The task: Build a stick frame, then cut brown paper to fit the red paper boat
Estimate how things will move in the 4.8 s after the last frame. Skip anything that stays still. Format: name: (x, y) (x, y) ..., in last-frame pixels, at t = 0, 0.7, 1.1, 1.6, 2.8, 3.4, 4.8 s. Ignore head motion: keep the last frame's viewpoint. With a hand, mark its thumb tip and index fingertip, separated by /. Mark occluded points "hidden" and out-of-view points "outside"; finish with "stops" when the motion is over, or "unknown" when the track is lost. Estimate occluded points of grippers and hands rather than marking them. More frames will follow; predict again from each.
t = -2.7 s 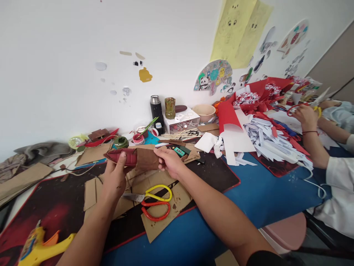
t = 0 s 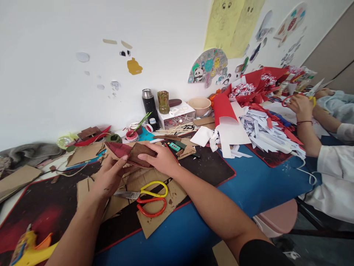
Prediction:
left hand: (129, 154)/(130, 148) (133, 160)/(124, 151) (130, 162)/(121, 145) (129, 165)/(122, 148) (135, 159)/(126, 153) (134, 157)/(125, 155) (135, 157)/(131, 156)
right hand: (137, 155)/(136, 143) (141, 148)/(137, 143) (137, 156)/(134, 143) (135, 163)/(132, 145) (136, 158)/(136, 146) (137, 157)/(136, 145) (141, 151)/(140, 147)

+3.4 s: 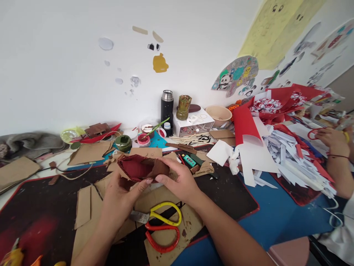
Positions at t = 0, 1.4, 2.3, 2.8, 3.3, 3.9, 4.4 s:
red paper boat: (143, 168) (145, 169) (142, 168) (143, 179) (146, 182) stops
curved brown paper piece: (159, 168) (159, 171) (147, 170) (144, 171) (146, 174) stops
left hand: (151, 176)/(138, 168) (151, 175)/(143, 168) (146, 167)/(142, 159) (140, 164)/(147, 160) (142, 165)/(152, 164) (144, 166)/(147, 167) (141, 163)/(147, 165)
right hand: (154, 177)/(153, 159) (159, 168)/(156, 160) (154, 173)/(152, 164) (147, 192)/(150, 157) (144, 194)/(149, 160) (143, 197)/(148, 162) (143, 198)/(147, 163)

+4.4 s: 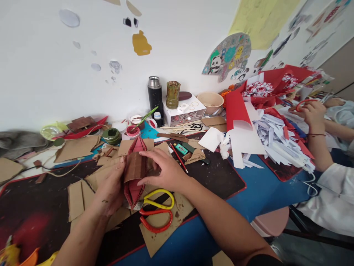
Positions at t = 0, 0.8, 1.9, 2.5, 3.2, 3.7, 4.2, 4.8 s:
red paper boat: (135, 173) (135, 166) (141, 167) (141, 166) (129, 158) (116, 156) stops
curved brown paper piece: (136, 168) (135, 168) (140, 168) (140, 169) (131, 160) (117, 153) (122, 153) (123, 150)
left hand: (129, 155)/(138, 156) (139, 164)/(131, 146) (145, 174)/(138, 148) (132, 165)/(133, 147) (123, 160)/(125, 153) (111, 155)/(110, 152) (115, 160)/(117, 150) (124, 160)/(119, 150)
right hand: (133, 188)/(136, 154) (145, 160)/(144, 147) (140, 168)/(142, 155) (141, 165)/(141, 154) (145, 158)/(144, 150) (143, 160)/(141, 152) (144, 159)/(144, 151) (155, 146)/(155, 144)

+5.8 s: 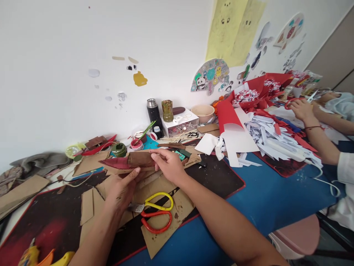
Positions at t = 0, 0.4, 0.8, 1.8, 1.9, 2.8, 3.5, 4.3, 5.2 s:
red paper boat: (133, 163) (131, 163) (130, 163) (126, 162) (123, 162) (121, 162) (123, 162) (128, 163) (128, 163)
curved brown paper piece: (141, 159) (140, 159) (140, 159) (132, 157) (128, 156) (126, 155) (131, 156) (138, 157) (138, 158)
left hand: (142, 167)/(139, 154) (142, 166)/(138, 152) (142, 165)/(134, 150) (130, 163)/(128, 158) (127, 162)/(125, 160) (124, 162)/(122, 158) (131, 163)/(127, 155) (140, 166)/(136, 153) (141, 166)/(136, 152)
right hand: (151, 155)/(147, 153) (151, 155)/(147, 153) (150, 156)/(145, 153) (152, 153)/(148, 150) (152, 152)/(148, 151) (151, 155)/(148, 154) (148, 158)/(146, 157) (147, 159)/(147, 161) (146, 159)/(148, 161)

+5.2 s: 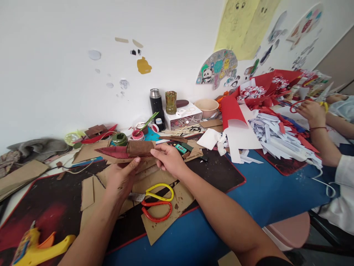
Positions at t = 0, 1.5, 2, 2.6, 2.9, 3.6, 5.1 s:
red paper boat: (130, 153) (131, 153) (130, 153) (125, 153) (118, 151) (95, 147) (96, 148)
curved brown paper piece: (140, 149) (140, 148) (140, 148) (135, 147) (124, 144) (102, 138) (104, 139)
left hand: (143, 156)/(138, 142) (144, 156)/(139, 144) (143, 156)/(139, 144) (137, 154)/(130, 143) (123, 151)/(119, 146) (102, 144)/(98, 140) (106, 145)/(102, 142)
right hand: (148, 150)/(150, 152) (148, 150)/(151, 154) (149, 150)/(149, 153) (155, 143)/(154, 147) (159, 141)/(157, 146) (146, 145)/(146, 150) (144, 153)/(144, 157)

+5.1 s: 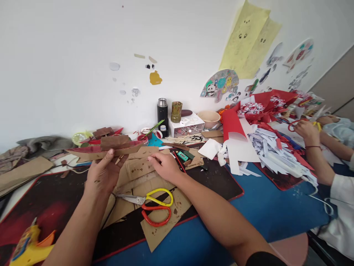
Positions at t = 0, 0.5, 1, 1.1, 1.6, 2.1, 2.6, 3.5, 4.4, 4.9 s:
red paper boat: (106, 150) (108, 151) (111, 150) (110, 150) (112, 151) (114, 151) (123, 151) (129, 153) (134, 156) (132, 162)
curved brown paper piece: (114, 142) (117, 143) (118, 144) (118, 143) (119, 144) (123, 144) (131, 146) (136, 147) (139, 150) (136, 158)
red pencil: (180, 162) (177, 159) (175, 156) (178, 159) (161, 164) (162, 150) (159, 149) (157, 150) (159, 152) (156, 157)
left hand: (117, 147)/(111, 144) (116, 149)/(111, 146) (116, 150)/(111, 144) (116, 150)/(111, 144) (117, 150)/(112, 146) (121, 151)/(115, 143) (130, 152)/(126, 144) (134, 154)/(130, 146) (133, 160)/(128, 142) (134, 168)/(131, 152)
right hand: (148, 158)/(147, 161) (175, 158)/(176, 153) (180, 163)/(175, 161) (180, 161)/(176, 160) (161, 166)/(160, 159) (156, 146)/(160, 149) (146, 151)/(148, 148) (145, 156)/(147, 150) (149, 157)/(151, 155) (146, 162)/(147, 160)

